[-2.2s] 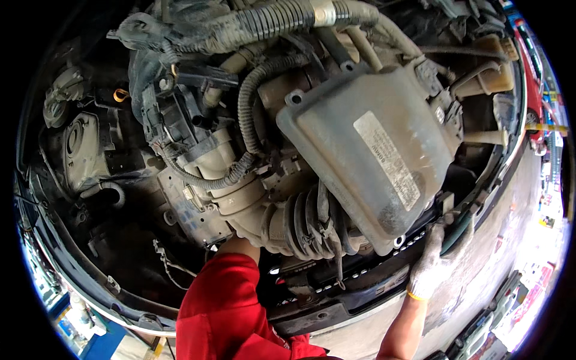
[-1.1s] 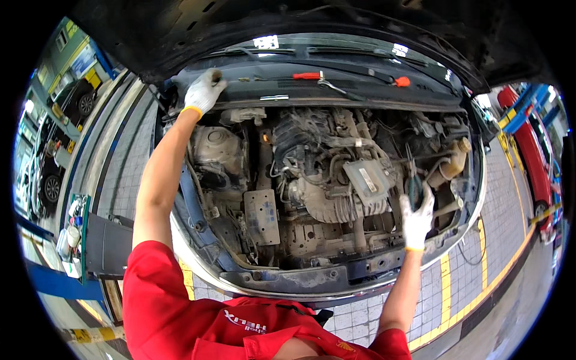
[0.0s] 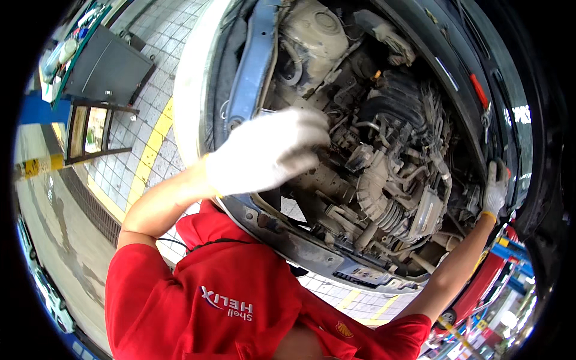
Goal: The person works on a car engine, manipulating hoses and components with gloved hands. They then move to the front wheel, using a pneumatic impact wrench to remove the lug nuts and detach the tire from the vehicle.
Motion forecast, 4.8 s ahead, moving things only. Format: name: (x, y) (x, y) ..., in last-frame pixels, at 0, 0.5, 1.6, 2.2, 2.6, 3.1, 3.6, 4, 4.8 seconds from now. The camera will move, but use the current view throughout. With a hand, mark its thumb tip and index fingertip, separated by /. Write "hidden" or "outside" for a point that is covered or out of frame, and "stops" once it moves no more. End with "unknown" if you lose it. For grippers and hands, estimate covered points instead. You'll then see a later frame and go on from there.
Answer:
left hand: (311, 160)/(319, 140) (362, 153)/(364, 149) (359, 92)/(358, 91) (360, 93)/(359, 90) (361, 93)/(361, 87) (360, 85)/(358, 81) (358, 88)/(356, 84) (359, 88)/(359, 84) (343, 104)/(344, 98)
right hand: (493, 162)/(500, 160) (509, 174)/(520, 177) (396, 268)/(404, 267) (385, 273)/(389, 268) (380, 283)/(382, 277) (381, 281)/(382, 277) (377, 279)/(378, 276) (374, 279)/(375, 277) (382, 267)/(382, 265)

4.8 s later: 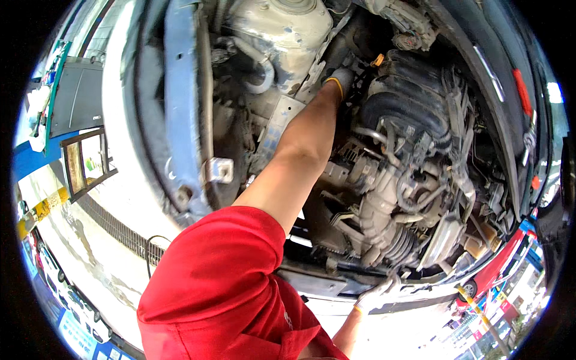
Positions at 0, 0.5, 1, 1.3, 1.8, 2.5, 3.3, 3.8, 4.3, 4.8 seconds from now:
left hand: (346, 89)/(347, 82) (370, 102)/(366, 99) (206, 248)/(209, 237) (203, 324)/(214, 323) (205, 336)/(222, 335) (252, 249)/(254, 240) (368, 326)/(368, 323) (413, 314)/(413, 310) (454, 279)/(452, 273) (489, 199)/(482, 190)
right hand: (390, 281)/(392, 276) (395, 271)/(399, 267) (395, 268)/(404, 264) (403, 269)/(409, 267) (401, 266)/(408, 265) (383, 300)/(392, 291) (365, 320)/(357, 318) (340, 306)/(336, 307) (422, 289)/(419, 290) (446, 263)/(442, 264)

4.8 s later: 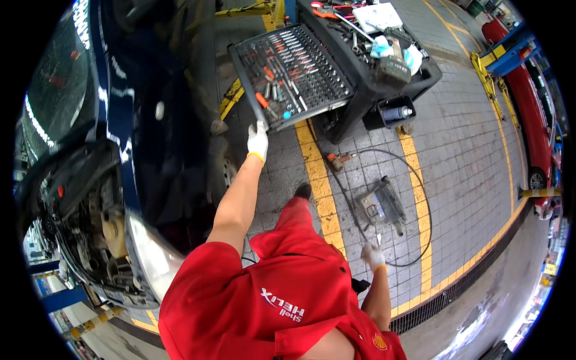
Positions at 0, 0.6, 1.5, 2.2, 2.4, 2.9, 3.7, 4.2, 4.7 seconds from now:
tool drawer with small sockets and screwdrivers: (290, 75) (314, 63) hidden hidden hidden hidden hidden hidden hidden
left hand: (260, 120)/(251, 125) (310, 103)/(292, 105) (339, 127)/(338, 127) (258, 138)/(253, 144) (264, 134)/(261, 140) (286, 129)/(282, 133) (436, 155)/(429, 155) (465, 130)/(458, 131) (466, 94)/(459, 95)
right hand: (366, 243)/(365, 247) (403, 191)/(399, 196) (307, 46)/(307, 39) (263, 30)/(261, 26) (264, 29)/(263, 26) (371, 44)/(365, 43) (460, 208)/(452, 205) (479, 149)/(472, 149) (470, 174)/(470, 175)

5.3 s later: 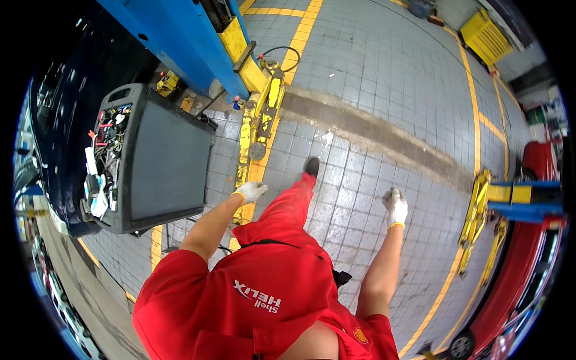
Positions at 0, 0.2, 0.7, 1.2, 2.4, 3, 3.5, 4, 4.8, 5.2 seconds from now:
black air hose: (292, 50) (292, 50) (292, 50) (292, 50) (269, 79) (239, 48) (235, 41) (240, 32) (244, 29) (244, 29)
left hand: (267, 188)/(263, 189) (262, 160)/(256, 164) (280, 51)/(278, 61) (274, 25)/(273, 33) (188, 18)/(187, 26) (188, 21)/(185, 25) (189, 27)/(192, 28) (189, 30)/(191, 28) outside/(269, 7) (334, 8)/(338, 14)
right hand: (395, 190)/(391, 191) (380, 163)/(377, 167) (390, 123)/(387, 128) outside/(333, 2) (222, 46)/(224, 50) (208, 18)/(209, 24) (203, 18)/(203, 23) (195, 18)/(196, 21) (233, 5)/(234, 9) (266, 7)/(269, 6)

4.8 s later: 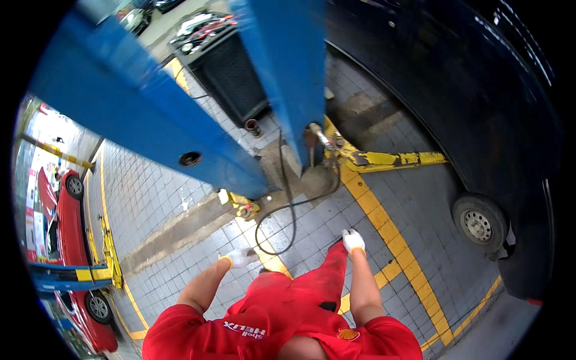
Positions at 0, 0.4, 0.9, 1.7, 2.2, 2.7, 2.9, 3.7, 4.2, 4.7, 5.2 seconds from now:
left hand: (260, 252)/(256, 248) (191, 287)/(193, 286) (157, 246)/(161, 248) (133, 183)/(135, 188) (131, 125)/(132, 128) (150, 85)/(151, 88) (154, 69)/(154, 72) (187, 34)/(186, 37) (221, 15)/(220, 18) (265, 2)/(265, 5) (237, 15)/(236, 21)
right hand: (348, 229)/(350, 230) (307, 266)/(310, 271) (213, 209)/(221, 210) (163, 116)/(167, 117) (158, 57)/(162, 55) (174, 24)/(178, 21) (174, 21)/(178, 18) outside outside outside/(213, 2) (224, 7)/(223, 6)

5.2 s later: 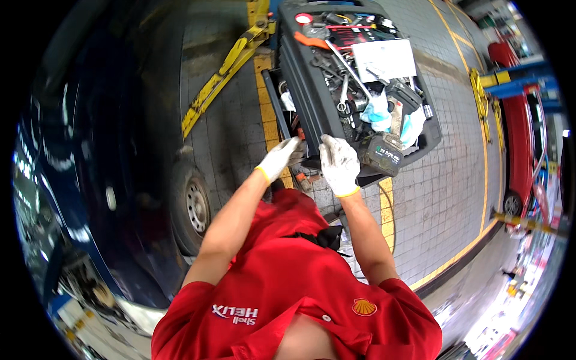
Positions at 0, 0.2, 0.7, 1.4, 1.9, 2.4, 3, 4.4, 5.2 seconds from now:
tool drawer with large sockets and ratchets: (311, 99) (300, 92) (288, 93) (260, 100) (259, 102) (271, 100) (271, 100) (259, 103) (281, 97)
chrome deep socket: hidden hidden hidden hidden hidden (309, 100) hidden hidden (257, 221)
left hand: (295, 139)/(301, 144) (313, 108)/(325, 116) (293, 121)/(298, 130) (229, 148)/(237, 149) (230, 149)/(236, 148) (227, 136)/(222, 136) (321, 121)/(327, 121) (220, 100)/(217, 104) (261, 204)/(263, 209)
right hand: (325, 146)/(327, 138) (322, 146)/(325, 138) (323, 146)/(335, 134) (326, 146)/(335, 134) (327, 144)/(335, 133) (338, 141)/(345, 133) (342, 136)/(348, 130) (322, 146)/(333, 141) (313, 210)/(315, 206)

